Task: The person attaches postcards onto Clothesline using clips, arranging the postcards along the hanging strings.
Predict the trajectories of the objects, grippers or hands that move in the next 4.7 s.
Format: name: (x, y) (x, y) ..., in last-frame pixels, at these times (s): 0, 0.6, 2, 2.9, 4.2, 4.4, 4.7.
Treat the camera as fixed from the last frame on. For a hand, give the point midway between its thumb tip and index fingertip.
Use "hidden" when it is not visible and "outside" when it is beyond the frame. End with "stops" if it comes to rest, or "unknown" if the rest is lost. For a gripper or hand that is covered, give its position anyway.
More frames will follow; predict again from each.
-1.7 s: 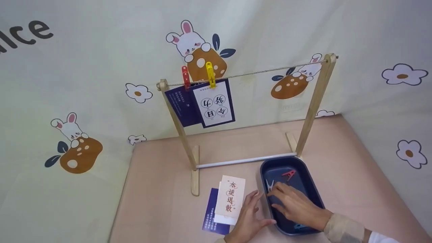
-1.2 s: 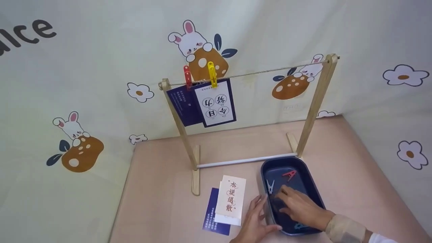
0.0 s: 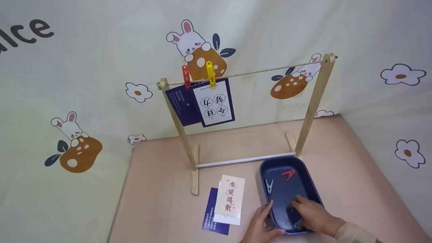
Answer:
light blue clothespin: (299, 223) (300, 223) (291, 214) (287, 206) (267, 192) stops
left hand: (276, 217) (276, 217) (275, 217) (268, 216) (220, 204) (220, 205) (220, 208)
right hand: (292, 217) (296, 220) (290, 213) (288, 205) (269, 189) stops

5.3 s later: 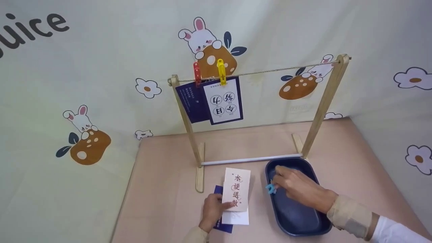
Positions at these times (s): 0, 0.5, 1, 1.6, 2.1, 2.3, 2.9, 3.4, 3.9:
light blue clothespin: (271, 188) (265, 176) (262, 153) (258, 119) (253, 86) (252, 75) (248, 65) (246, 74) (245, 76)
pink postcard with red Chinese characters: (236, 190) (239, 178) (242, 157) (240, 133) (238, 110) (238, 108) (236, 100) (241, 100) (241, 102)
left hand: (228, 205) (230, 192) (232, 172) (230, 149) (230, 130) (231, 128) (231, 121) stops
right hand: (271, 186) (266, 173) (265, 149) (260, 115) (254, 83) (254, 72) (247, 59) (241, 70) (239, 73)

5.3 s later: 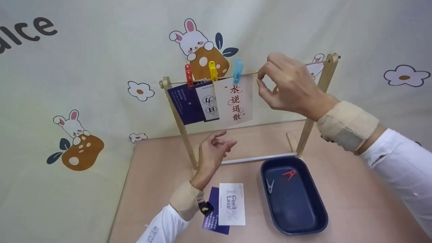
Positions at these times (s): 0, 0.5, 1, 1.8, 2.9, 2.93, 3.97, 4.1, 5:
left hand: (229, 138) (239, 152) (248, 163) (258, 177) (263, 193) (263, 194) (268, 200) stops
right hand: (258, 80) (262, 110) (257, 133) (263, 152) (271, 175) (271, 175) (269, 184) stops

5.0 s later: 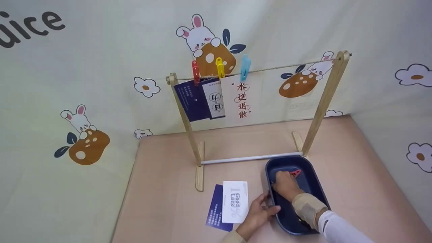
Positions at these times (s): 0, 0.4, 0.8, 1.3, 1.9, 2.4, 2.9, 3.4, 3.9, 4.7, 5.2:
gray clothespin: hidden hidden hidden (273, 185) (273, 185) (273, 185) (275, 183) (278, 174) (270, 170) (260, 174) (258, 175)
left hand: (272, 200) (273, 201) (273, 202) (272, 203) (273, 203) (273, 203) (273, 203) (270, 202) (251, 207) (230, 198) (229, 199)
right hand: (273, 186) (273, 185) (274, 186) (273, 185) (273, 188) (274, 188) (275, 189) (273, 179) (267, 175) (258, 175) (256, 177)

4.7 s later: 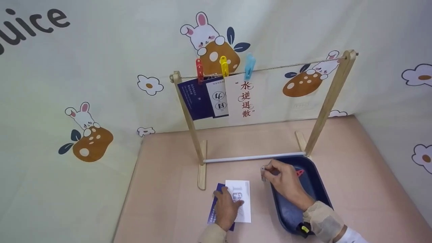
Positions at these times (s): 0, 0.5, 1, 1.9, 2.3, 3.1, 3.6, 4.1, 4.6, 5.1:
gray clothespin: (263, 173) (261, 175) (262, 176) (261, 177) (261, 172) (267, 147) (274, 115) (275, 89) (280, 59) (276, 57)
white Good Luck postcard: (238, 200) (239, 201) (239, 200) (241, 195) (243, 189) (251, 164) (257, 142) (264, 121) (265, 104) (265, 98)
left hand: (232, 197) (231, 198) (230, 197) (233, 194) (236, 188) (242, 165) (248, 146) (254, 126) (256, 108) (256, 102)
right hand: (261, 174) (259, 176) (260, 178) (260, 178) (259, 174) (265, 148) (272, 117) (275, 88) (279, 57) (276, 53)

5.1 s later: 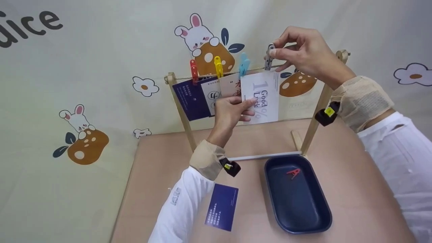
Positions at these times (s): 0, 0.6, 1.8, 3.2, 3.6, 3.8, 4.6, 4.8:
gray clothespin: (269, 57) (267, 63) stops
left hand: (251, 103) (254, 101) (246, 104) (249, 139) (255, 151) (258, 157) (266, 176) (267, 180)
right hand: (269, 54) (265, 59) (276, 56) (286, 129) (282, 148) (281, 154) (277, 163) (276, 165)

